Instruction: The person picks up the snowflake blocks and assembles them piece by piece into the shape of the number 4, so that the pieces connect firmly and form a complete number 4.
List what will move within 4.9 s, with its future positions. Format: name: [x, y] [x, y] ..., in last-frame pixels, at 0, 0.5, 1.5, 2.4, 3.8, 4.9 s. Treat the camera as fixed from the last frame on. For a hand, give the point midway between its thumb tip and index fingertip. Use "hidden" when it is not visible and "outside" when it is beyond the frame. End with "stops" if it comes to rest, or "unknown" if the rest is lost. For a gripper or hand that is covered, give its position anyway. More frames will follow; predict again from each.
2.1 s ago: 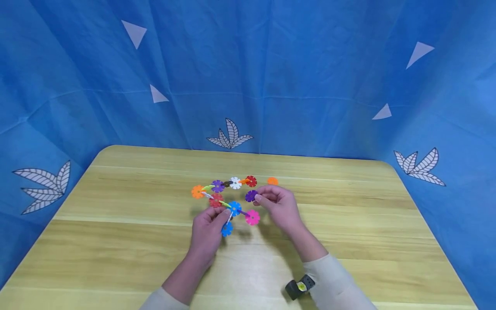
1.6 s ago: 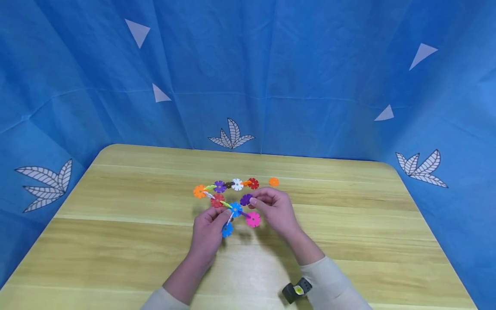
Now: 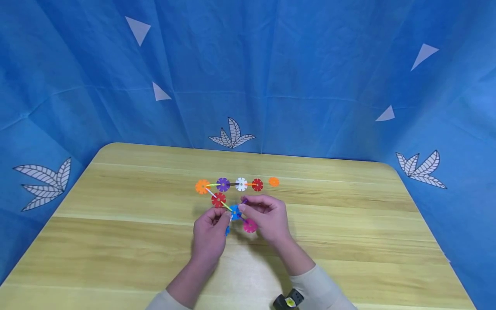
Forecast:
right hand: [244, 202] [242, 205] [244, 200] [270, 189] [276, 181] [277, 187]

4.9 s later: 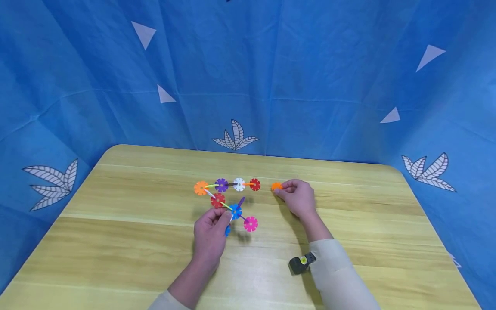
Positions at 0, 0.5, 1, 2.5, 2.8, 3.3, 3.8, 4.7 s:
purple snowflake block: [241, 201] [242, 202] [246, 203] [249, 205] [249, 207] [249, 208] [249, 212] [245, 198]
orange snowflake block: [277, 187] [278, 192] [280, 195] [258, 196] [256, 198] [255, 200] [254, 204] [247, 188]
right hand: [280, 189] [282, 194] [283, 197] [262, 197] [261, 199] [260, 201] [259, 205] [258, 211]

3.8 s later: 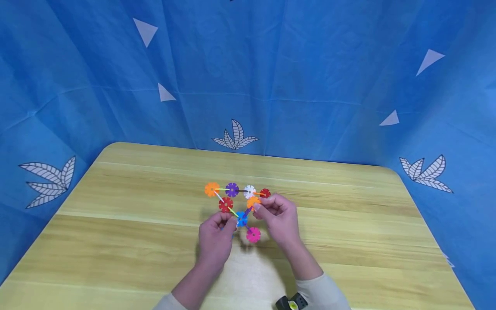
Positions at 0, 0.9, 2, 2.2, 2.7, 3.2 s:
multicolored snowflake block assembly: [226, 205] [221, 200] [239, 205] [239, 206] [238, 207] hidden
purple snowflake block: [248, 211] [244, 197] [259, 197] [260, 198] [257, 200] hidden
orange snowflake block: [253, 203] [246, 187] [260, 187] [260, 189] [258, 192] hidden
left hand: [239, 219] [239, 209] [220, 204] stops
right hand: [258, 205] [258, 211] [275, 207] stops

